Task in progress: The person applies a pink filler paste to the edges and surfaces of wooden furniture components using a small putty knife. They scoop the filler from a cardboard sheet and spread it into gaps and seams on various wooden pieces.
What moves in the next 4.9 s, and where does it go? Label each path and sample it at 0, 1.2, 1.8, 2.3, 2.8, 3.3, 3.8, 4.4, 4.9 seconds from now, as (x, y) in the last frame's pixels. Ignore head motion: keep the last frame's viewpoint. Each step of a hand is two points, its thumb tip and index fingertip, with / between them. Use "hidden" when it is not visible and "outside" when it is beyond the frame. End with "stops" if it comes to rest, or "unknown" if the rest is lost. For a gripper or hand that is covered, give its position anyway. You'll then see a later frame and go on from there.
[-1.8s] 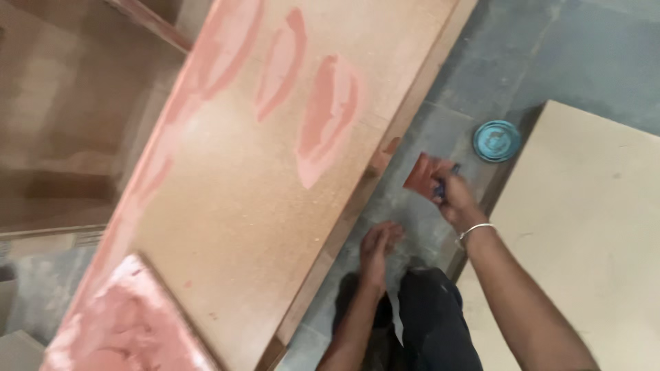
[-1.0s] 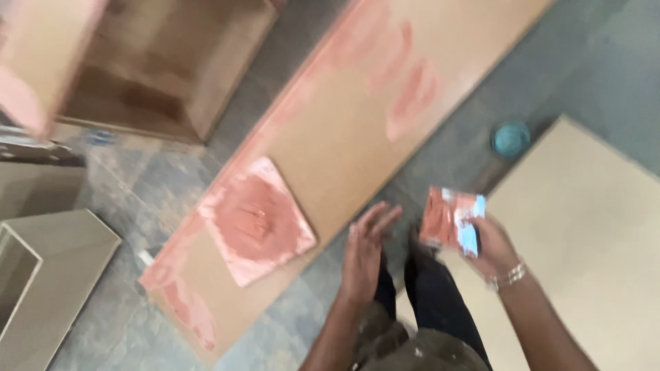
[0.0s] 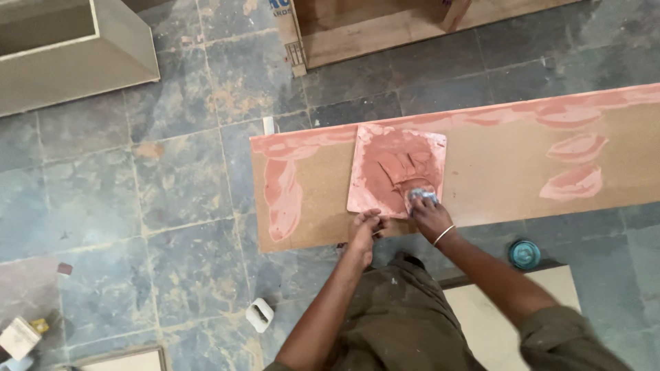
small putty knife with blue grip: (419, 196) (404, 182) (380, 188) (333, 190) (148, 120) (117, 16) outside outside outside
left hand: (377, 216)/(378, 211) (332, 199)/(350, 198) (278, 198)/(294, 204) (236, 180)/(257, 176) (12, 45)/(120, 45) outside outside outside outside
right hand: (418, 213)/(415, 205) (393, 178)/(400, 189) (369, 190)/(376, 191) (344, 182)/(342, 188) (153, 118)/(157, 105) (122, 14)/outside outside outside outside

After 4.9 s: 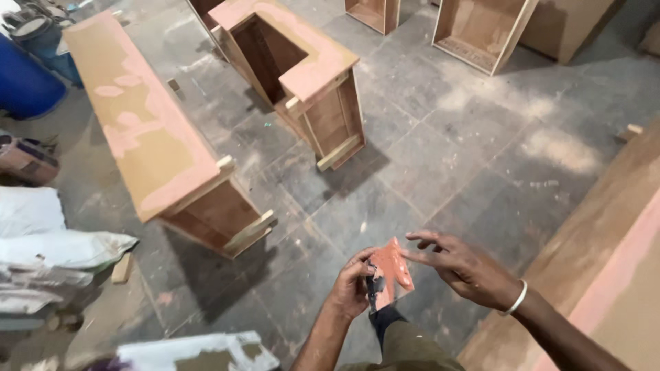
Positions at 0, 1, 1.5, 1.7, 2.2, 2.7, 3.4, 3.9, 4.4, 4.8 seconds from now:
small putty knife with blue grip: (388, 275) (476, 11) outside outside outside outside outside outside outside outside
left hand: (371, 273)/(383, 253) (466, 5)/(482, 4) outside outside outside outside outside outside outside outside
right hand: (438, 269)/(406, 254) outside outside outside outside outside outside outside outside outside

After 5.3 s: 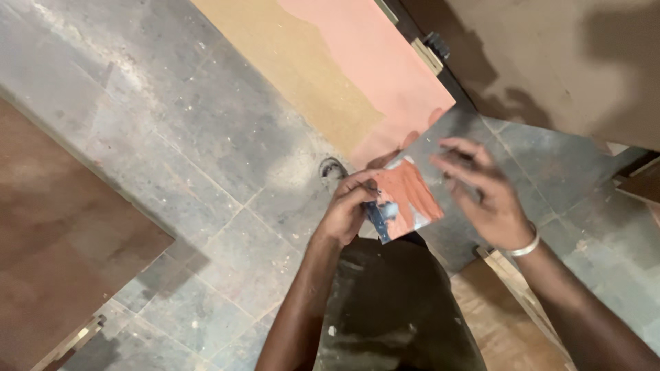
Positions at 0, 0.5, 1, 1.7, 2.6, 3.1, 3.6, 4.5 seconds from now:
small putty knife with blue grip: (402, 201) (277, 134) (151, 53) (136, 34) outside outside outside outside
left hand: (373, 195)/(385, 173) (252, 124)/(270, 105) (123, 54)/(136, 30) (110, 41)/(122, 18) outside outside outside outside
right hand: (455, 182)/(435, 157) (302, 104)/(249, 83) outside outside outside outside outside outside

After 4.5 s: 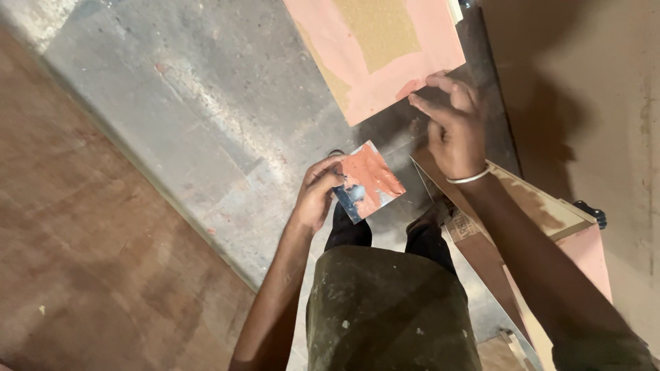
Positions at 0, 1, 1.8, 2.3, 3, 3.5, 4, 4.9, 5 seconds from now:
small putty knife with blue grip: (367, 182) (377, 157) (376, 122) (381, 116) outside outside outside outside outside
left hand: (340, 179)/(351, 160) (348, 153)/(359, 132) (345, 126)/(356, 100) (352, 96)/(368, 80) outside outside outside outside outside
right hand: (440, 121)/(411, 95) (461, 113)/(448, 91) (463, 109)/(446, 83) (463, 66)/(424, 35) outside outside outside outside outside

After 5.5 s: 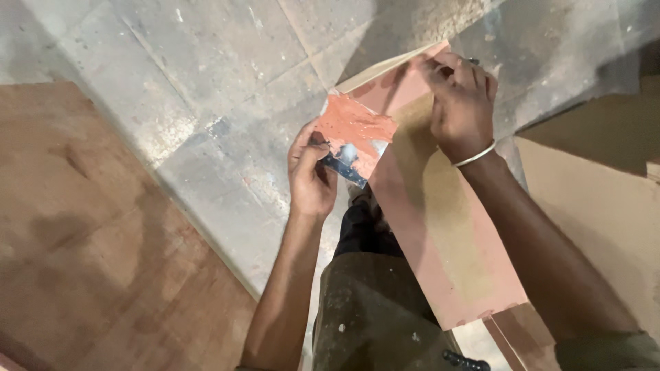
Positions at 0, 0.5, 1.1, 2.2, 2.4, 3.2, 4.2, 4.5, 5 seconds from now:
small putty knife with blue grip: (353, 138) (373, 299) (164, 354) outside outside outside outside outside outside
left hand: (323, 150)/(323, 119) (344, 296)/(357, 268) (139, 357)/(130, 333) outside outside outside outside outside outside
right hand: (435, 95)/(412, 67) (425, 317)/(370, 319) outside outside outside outside outside outside outside

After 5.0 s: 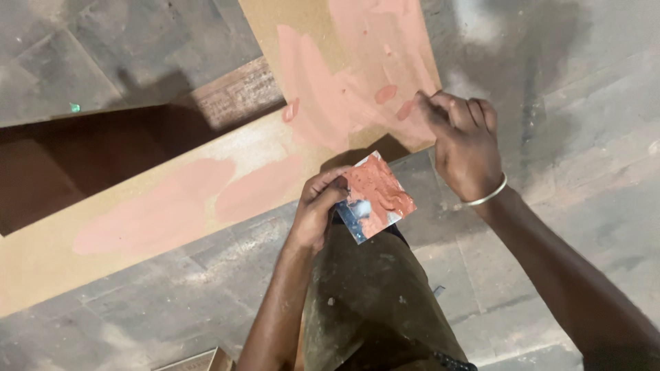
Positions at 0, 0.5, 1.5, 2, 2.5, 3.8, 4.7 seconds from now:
small putty knife with blue grip: (374, 197) (366, 178) (338, 146) (344, 134) (351, 114) (343, 101) (309, 187)
left hand: (344, 194)/(356, 171) (335, 173)/(348, 150) (305, 144)/(318, 121) (311, 133)/(320, 109) (317, 117)/(326, 93) (309, 114)/(319, 86) (287, 189)/(286, 161)
right hand: (440, 131)/(415, 104) (410, 85)/(393, 57) (390, 56)/(361, 32) (407, 26)/outside (419, 15)/outside outside (336, 166)/(280, 170)

